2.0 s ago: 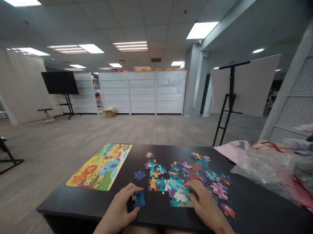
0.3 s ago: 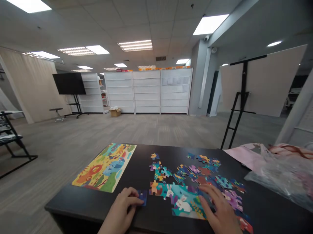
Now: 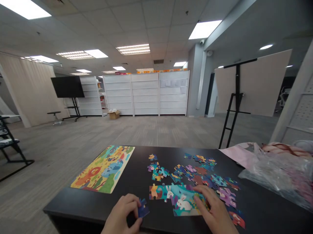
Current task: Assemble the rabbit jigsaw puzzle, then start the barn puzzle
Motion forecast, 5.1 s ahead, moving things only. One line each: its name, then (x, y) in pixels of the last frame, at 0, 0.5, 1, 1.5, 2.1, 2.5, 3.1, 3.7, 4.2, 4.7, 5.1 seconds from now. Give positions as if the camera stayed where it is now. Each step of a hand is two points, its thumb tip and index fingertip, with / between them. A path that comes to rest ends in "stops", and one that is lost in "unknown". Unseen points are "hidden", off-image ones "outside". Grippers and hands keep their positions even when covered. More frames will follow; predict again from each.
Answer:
navy blue puzzle piece: (143, 209) (153, 213) (155, 206) (144, 204) (143, 201) (144, 204) (141, 202) (136, 180) (135, 175) (134, 171) (134, 171)
purple and teal puzzle piece: (152, 168) (152, 168) (152, 168) (152, 168) (152, 168) (152, 168) (152, 168) (152, 168) (152, 167) (136, 196) (143, 212)
left hand: (136, 219)/(138, 219) (145, 223)/(150, 221) (148, 213)/(154, 208) (138, 211)/(145, 201) (136, 208)/(144, 193) (136, 212)/(143, 196) (135, 209)/(143, 192) (131, 183)/(137, 179) (150, 171)/(153, 165) (133, 204)/(137, 193) (142, 225)/(141, 214)
right hand: (195, 196)/(192, 192) (188, 204)/(184, 197) (188, 205)/(184, 196) (187, 204)/(184, 197) (187, 205)/(184, 196) (189, 200)/(186, 196) stops

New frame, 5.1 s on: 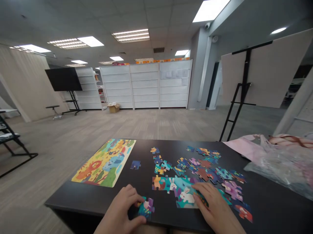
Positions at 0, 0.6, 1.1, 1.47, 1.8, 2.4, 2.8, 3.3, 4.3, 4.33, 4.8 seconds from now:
purple and teal puzzle piece: (146, 207) (149, 210) (162, 205) (169, 203) (173, 199) stops
left hand: (146, 219)/(144, 208) (148, 222)/(150, 210) (157, 215)/(161, 200) (160, 212)/(168, 200) (165, 205)/(170, 200) (163, 209)/(169, 199) (161, 209)/(173, 201) (160, 211)/(177, 200) (172, 219)/(173, 200) (172, 219)/(173, 200) unknown

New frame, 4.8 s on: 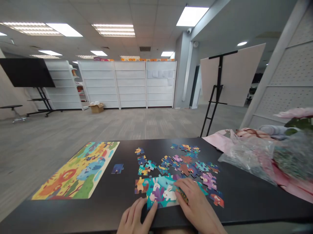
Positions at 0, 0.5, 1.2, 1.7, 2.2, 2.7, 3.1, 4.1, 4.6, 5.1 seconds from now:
teal puzzle piece with yellow leaves: (143, 171) (143, 171) (143, 171) (143, 171) (127, 184) (131, 218) (143, 203) (142, 200) hidden hidden

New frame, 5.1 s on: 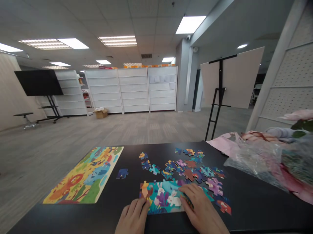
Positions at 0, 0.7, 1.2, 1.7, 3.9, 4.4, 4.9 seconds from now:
right hand: (182, 197)/(177, 193) (183, 197)/(178, 193) (188, 198)/(183, 202) (231, 220)/(220, 210) (192, 169)/(189, 164) (182, 163)/(183, 167) (169, 146)/(170, 143)

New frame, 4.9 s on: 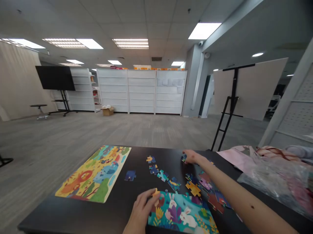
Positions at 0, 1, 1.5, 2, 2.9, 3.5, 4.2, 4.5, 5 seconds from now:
dark blue puzzle piece with teal pattern: (184, 158) (143, 215) hidden hidden hidden hidden hidden hidden hidden
light blue leaf-patterned puzzle piece: (222, 184) (222, 184) (222, 184) (222, 184) (222, 184) (222, 184) (222, 184) (223, 179) (147, 202)
left hand: (159, 222)/(158, 197) (141, 205)/(140, 201) unknown
right hand: (179, 154)/(179, 151) (210, 197)/(206, 197) (256, 219)/(249, 219) (210, 204)/(201, 197) (224, 208)/(214, 203) (219, 207)/(210, 199) (215, 207)/(208, 198) (215, 203)/(208, 198) (212, 200)/(207, 196)

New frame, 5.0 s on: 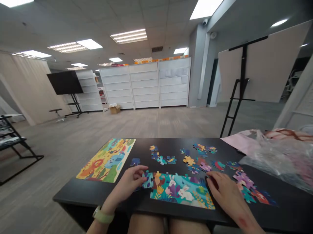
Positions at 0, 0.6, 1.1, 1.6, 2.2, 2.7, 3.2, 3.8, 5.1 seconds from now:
light blue leaf-patterned puzzle piece: (148, 179) (146, 187) (145, 190) (143, 188) (146, 186) (145, 185) (146, 193) (146, 192) (144, 190)
left hand: (148, 176)/(149, 169) (142, 187)/(148, 180) (143, 185)/(152, 184) (143, 190)/(149, 180) (144, 181)/(143, 182) (140, 178)/(141, 180) (141, 184)/(142, 184) (144, 198)/(149, 189) (139, 197)/(148, 179)

